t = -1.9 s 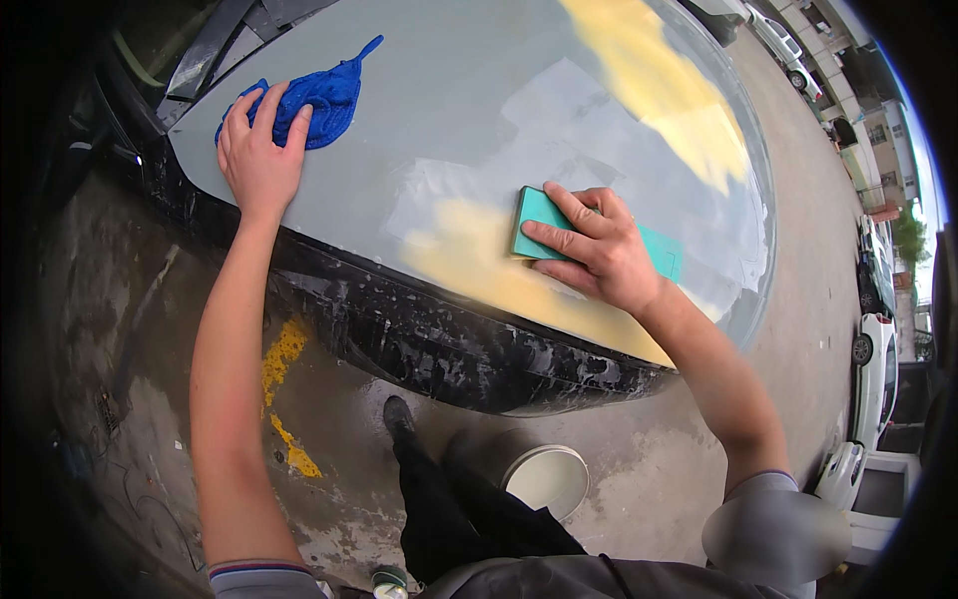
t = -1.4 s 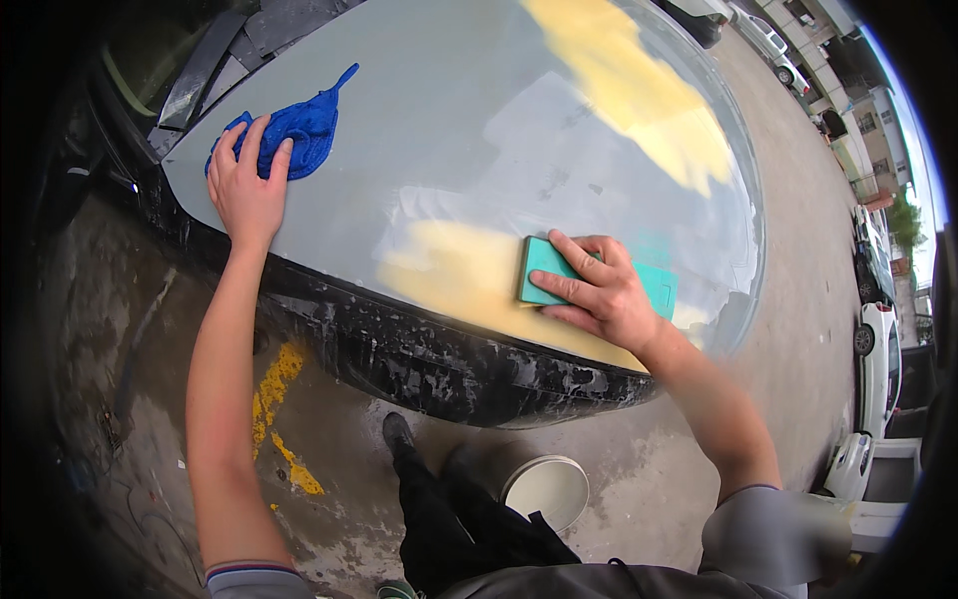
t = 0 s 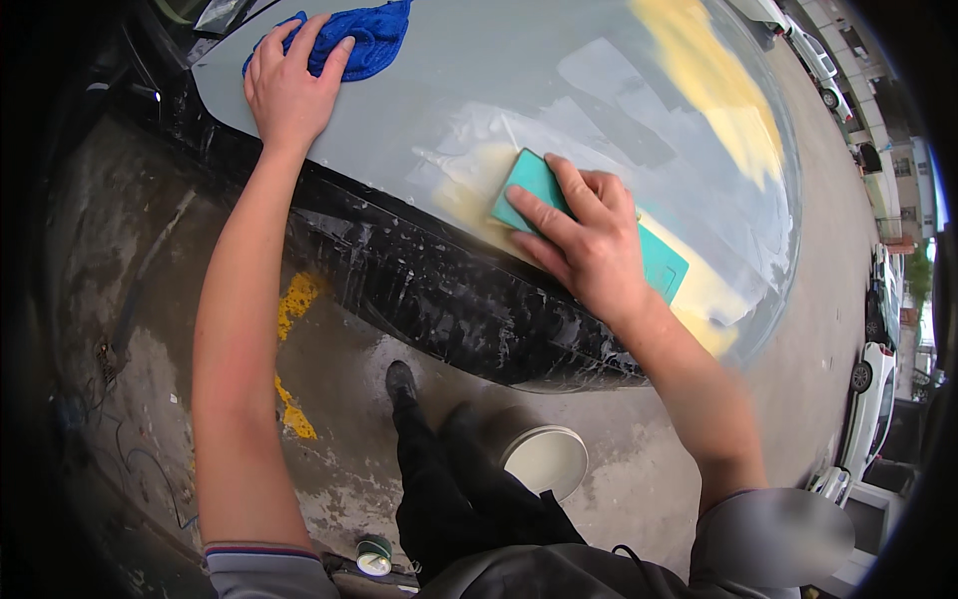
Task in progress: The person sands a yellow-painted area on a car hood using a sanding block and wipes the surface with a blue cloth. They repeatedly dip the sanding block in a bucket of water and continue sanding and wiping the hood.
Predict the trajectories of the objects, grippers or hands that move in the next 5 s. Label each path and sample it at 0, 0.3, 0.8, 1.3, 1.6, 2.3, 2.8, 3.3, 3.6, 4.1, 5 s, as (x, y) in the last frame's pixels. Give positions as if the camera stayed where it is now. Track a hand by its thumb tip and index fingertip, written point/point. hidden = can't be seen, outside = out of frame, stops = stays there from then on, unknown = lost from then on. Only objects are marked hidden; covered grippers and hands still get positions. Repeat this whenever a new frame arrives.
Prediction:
teal sanding block: (590, 229) (561, 191) (560, 279) (511, 170) (498, 231) (591, 300) (586, 188) (601, 252) (578, 179) (580, 294) (596, 384)
blue cloth: (341, 40) (340, 41) (347, 56) (385, 52) (369, 53) (359, 55) (359, 56) (365, 73) (368, 63) (336, 47) (413, 102)
left hand: (344, 44)/(325, 16) (349, 43)/(328, 14) (350, 41)/(324, 18) (361, 34)/(333, 9) (358, 32)/(329, 9) (353, 38)/(327, 15) (351, 38)/(325, 15) (347, 38)/(320, 15) (347, 41)/(320, 18) (348, 47)/(325, 21) (413, 125)/(416, 84)
right hand: (522, 234)/(509, 187) (500, 211)/(485, 165) (504, 275)/(482, 237) (446, 190)/(422, 146) (444, 227)/(413, 192) (538, 297)/(519, 262) (533, 221)/(524, 173) (551, 247)/(544, 205) (524, 222)/(511, 175) (518, 303)/(502, 261) (541, 408)/(534, 368)

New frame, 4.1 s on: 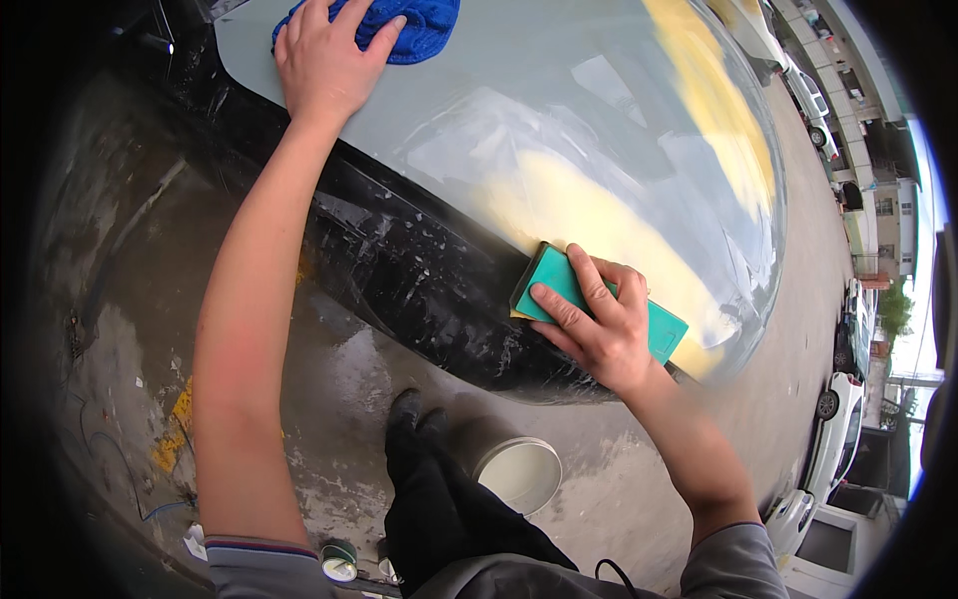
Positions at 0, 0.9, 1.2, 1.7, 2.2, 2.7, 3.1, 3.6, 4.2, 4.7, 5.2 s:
teal sanding block: (599, 307) (606, 394) (666, 417) (657, 473) (522, 483) (552, 496) (697, 438) (732, 349) (725, 382) (741, 323) (728, 378)
blue cloth: (382, 25) (451, 99) (655, 261) (618, 441) (500, 484) (533, 481) (752, 424) (721, 226) (743, 243) stops
left hand: (387, 30)/outside (444, 121)/(456, 79) (630, 279)/(662, 255) (603, 450)/(603, 434) (500, 466)/(495, 473) (524, 471)/(519, 469) (745, 416)/(746, 394) (697, 268)/(712, 243) (485, 152)/(466, 108) (492, 160)/(477, 117) (490, 164)/(472, 120)
right hand: (534, 312)/(529, 269) (550, 418)/(552, 376) (639, 447)/(666, 406) (655, 446)/(638, 427) (520, 455)/(515, 459) (531, 464)/(523, 467) (685, 432)/(696, 403) (692, 354)/(712, 334) (691, 380)/(713, 364) (706, 338)/(722, 315) (695, 375)/(713, 357)

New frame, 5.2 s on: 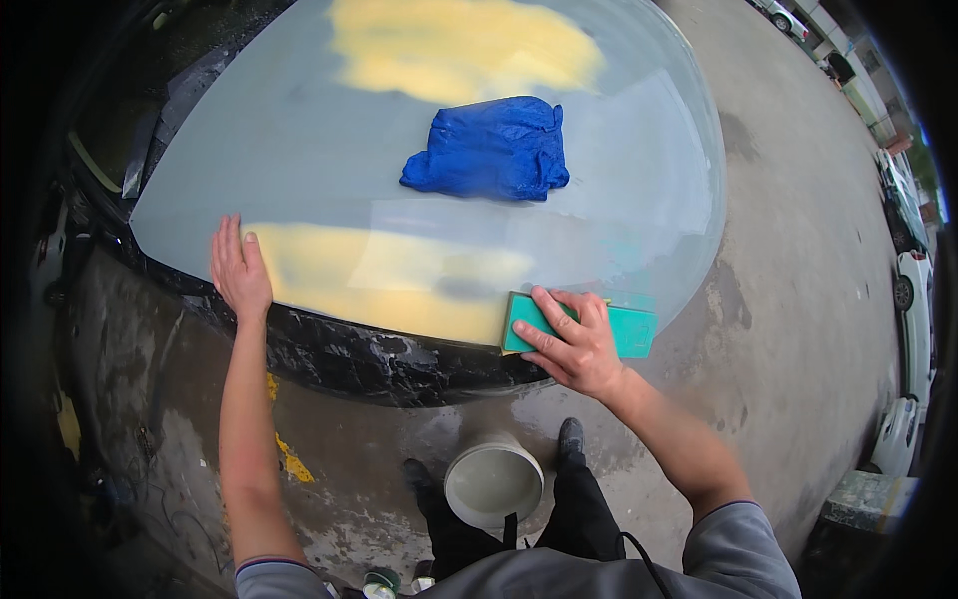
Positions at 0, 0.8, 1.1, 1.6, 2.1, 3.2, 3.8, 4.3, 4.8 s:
teal sanding block: (579, 328) (535, 268) (537, 289) (527, 232) (548, 306) (518, 283) (479, 289) (424, 244) (385, 238)
left hand: (248, 235)/(234, 214) (238, 222)/(225, 205) (238, 220)/(224, 200) (240, 220)/(228, 200) (238, 223)/(226, 204) (240, 221)/(229, 202) stops
right hand: (524, 338)/(508, 309) (492, 299)/(467, 263) (489, 309)/(464, 274) (482, 281)/(462, 240) (496, 324)/(472, 289) (476, 313)/(452, 277) (433, 308)/(403, 274) (389, 288)/(359, 255) (344, 272)/(320, 242)

